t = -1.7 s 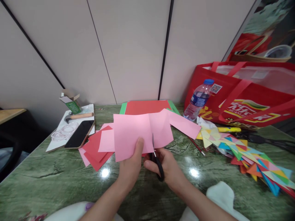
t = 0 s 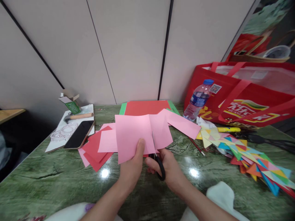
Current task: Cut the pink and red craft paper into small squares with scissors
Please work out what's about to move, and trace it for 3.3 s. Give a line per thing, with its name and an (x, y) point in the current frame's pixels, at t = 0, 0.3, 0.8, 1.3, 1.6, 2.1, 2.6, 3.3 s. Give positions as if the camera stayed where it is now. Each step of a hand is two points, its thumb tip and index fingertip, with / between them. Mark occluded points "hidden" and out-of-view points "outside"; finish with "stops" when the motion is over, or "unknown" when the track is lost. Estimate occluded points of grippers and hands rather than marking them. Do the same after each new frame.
black-handled scissors: (157, 158) (157, 158) (157, 158) (150, 158) (165, 148) (168, 144) (175, 148) (161, 151)
folded pink paper strip: (136, 137) (136, 137) (136, 137) (126, 130) (121, 126) (145, 154) (146, 141) (128, 124)
small pink paper square: (161, 131) (162, 131) (161, 131) (153, 141) stops
left hand: (140, 139)/(140, 141) (141, 139)/(140, 143) (141, 139)/(140, 141) (132, 135)/(127, 130) (129, 129)/(119, 122) (142, 151)/(143, 144) (150, 149)/(147, 134) (137, 131)/(143, 136)
right hand: (143, 160)/(146, 154) (143, 159)/(145, 154) (144, 158)/(147, 156) (141, 166)/(141, 160) (152, 147)/(154, 143) (161, 139)/(156, 139) (164, 138)/(167, 139) (152, 146)/(150, 145)

